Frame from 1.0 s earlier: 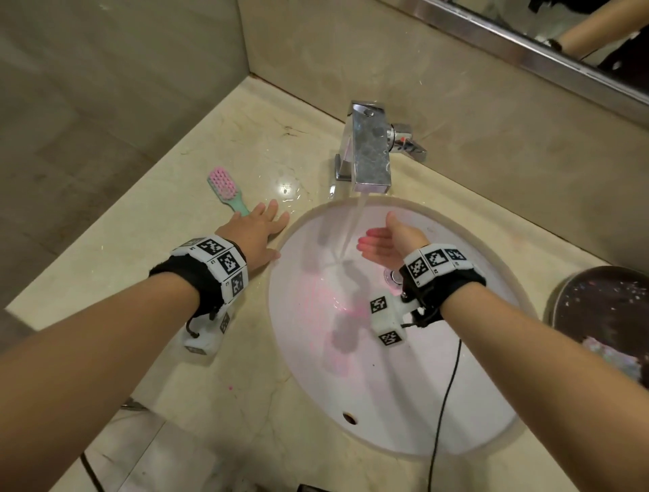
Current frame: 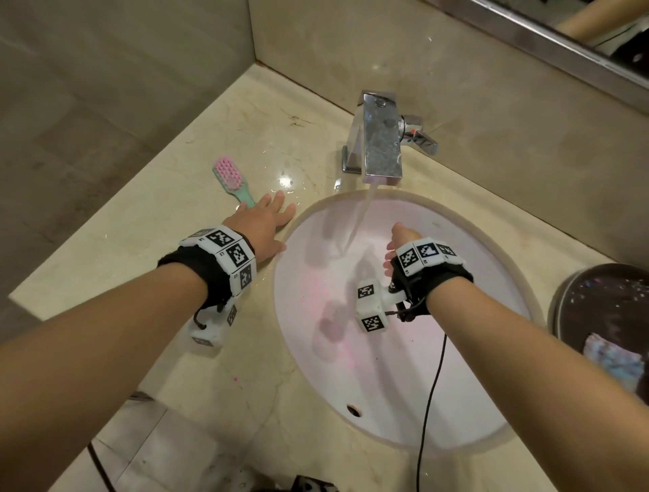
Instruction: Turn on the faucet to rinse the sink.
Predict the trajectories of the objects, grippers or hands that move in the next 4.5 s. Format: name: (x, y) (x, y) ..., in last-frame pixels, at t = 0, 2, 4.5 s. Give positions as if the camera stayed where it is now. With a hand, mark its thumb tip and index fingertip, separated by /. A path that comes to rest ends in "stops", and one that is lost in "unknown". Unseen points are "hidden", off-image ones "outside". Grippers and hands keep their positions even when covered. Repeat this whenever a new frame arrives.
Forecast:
left hand: (284, 244)/(294, 200) (367, 197)/(397, 202) (373, 196)/(398, 208)
right hand: (395, 225)/(388, 238) (472, 290)/(448, 295) (473, 285)/(448, 289)

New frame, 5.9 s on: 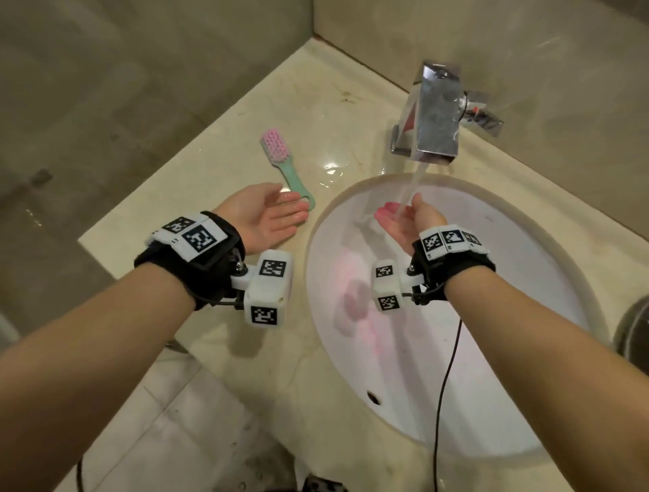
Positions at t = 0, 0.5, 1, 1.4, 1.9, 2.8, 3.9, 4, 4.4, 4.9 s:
left hand: (284, 188)/(303, 198) (280, 206)/(298, 214) (282, 210)/(296, 216) (288, 213)/(298, 217) stops
right hand: (411, 195)/(383, 203) (418, 208)/(391, 218) (377, 258)/(369, 280) (412, 208)/(392, 210) (344, 272)/(330, 291) (396, 199)/(379, 196) (408, 198)/(387, 197) (390, 212)/(368, 211) (340, 319)/(337, 346) (415, 210)/(397, 210)

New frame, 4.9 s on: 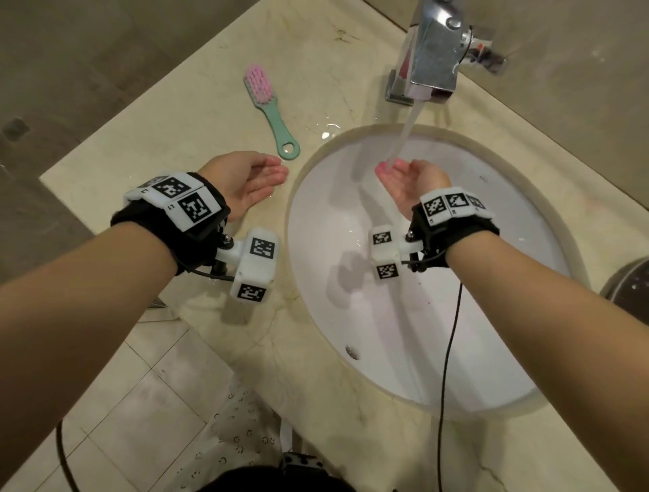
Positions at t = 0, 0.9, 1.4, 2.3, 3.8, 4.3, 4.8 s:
left hand: (270, 156)/(280, 160) (271, 158)/(280, 161) (271, 156)/(280, 161) (283, 151)/(293, 159) unknown
right hand: (408, 165)/(388, 163) (365, 221)/(350, 232) (378, 155)/(358, 157) (407, 222)/(391, 240) (510, 291)/(470, 286) (512, 282)/(473, 276) (552, 315)/(509, 303)

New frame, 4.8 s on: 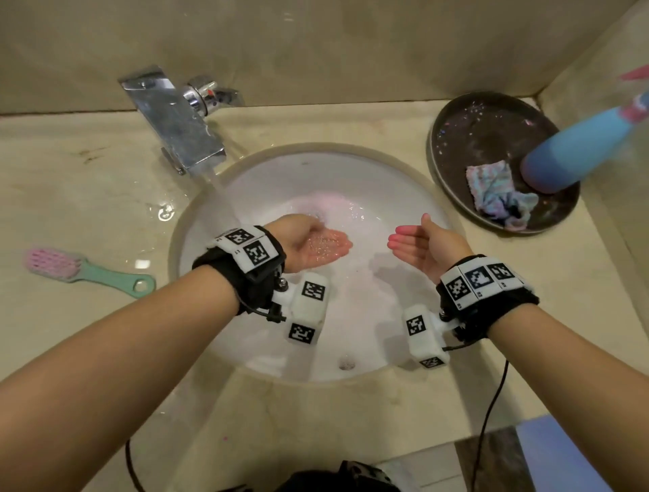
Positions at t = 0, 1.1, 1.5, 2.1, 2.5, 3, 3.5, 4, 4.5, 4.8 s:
left hand: (323, 229)/(345, 240) (295, 269)/(306, 288) (316, 264)/(321, 283) (253, 201)/(262, 200) (387, 265)/(395, 286) (242, 213)/(263, 217) (288, 209)/(308, 208) (357, 218)/(371, 234) (247, 215)/(256, 210) (230, 202)/(236, 198)
right hand: (423, 214)/(397, 231) (433, 231)/(409, 249) (438, 241)/(413, 258) (439, 234)/(412, 252) (468, 236)/(439, 254) (449, 234)/(423, 252) (458, 226)/(431, 244) (487, 232)/(457, 248) (456, 222)/(429, 239) (449, 215)/(421, 234)

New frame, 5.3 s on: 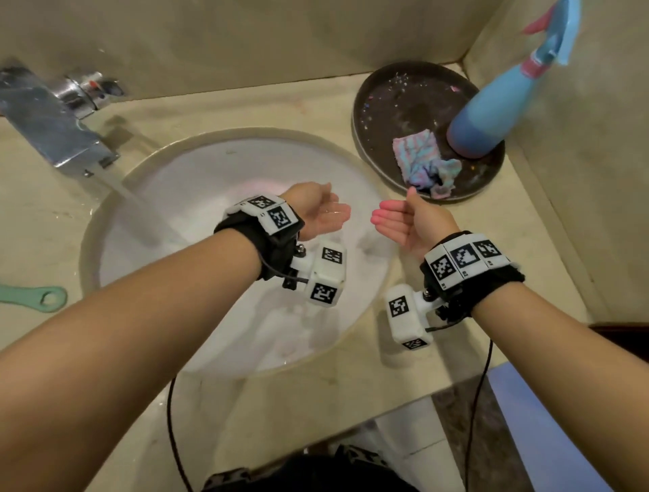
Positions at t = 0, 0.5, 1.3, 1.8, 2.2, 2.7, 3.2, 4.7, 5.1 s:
left hand: (326, 190)/(336, 200) (237, 193)/(259, 202) (234, 185)/(245, 179) (289, 182)/(283, 188) (174, 208)/(195, 201) (200, 206)/(206, 203) (255, 244)/(264, 266) (201, 218)/(216, 232) (88, 234)/(103, 240)
right hand: (408, 187)/(380, 205) (407, 192)/(379, 211) (384, 185)/(356, 205) (424, 190)/(395, 208) (385, 189)/(358, 209) (368, 204)/(339, 226) (385, 227)/(355, 247) (353, 213)/(324, 234) (193, 193)/(171, 218)

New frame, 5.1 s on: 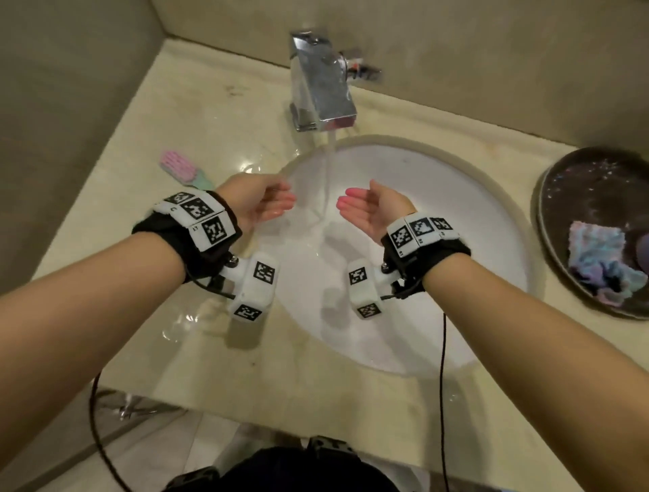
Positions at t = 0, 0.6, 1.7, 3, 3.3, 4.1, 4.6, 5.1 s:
left hand: (281, 176)/(290, 186) (227, 199)/(242, 206) (248, 192)/(262, 199) (274, 204)/(286, 209) (247, 197)/(261, 205) (262, 192)/(273, 198) (309, 167)/(322, 174) (328, 154)/(348, 165)
right hand: (368, 181)/(343, 194) (332, 165)/(322, 167) (338, 167)/(320, 178) (364, 199)/(351, 214) (340, 161)/(328, 160) (384, 287)/(391, 308) (466, 221)/(450, 240) (524, 245)/(494, 253)

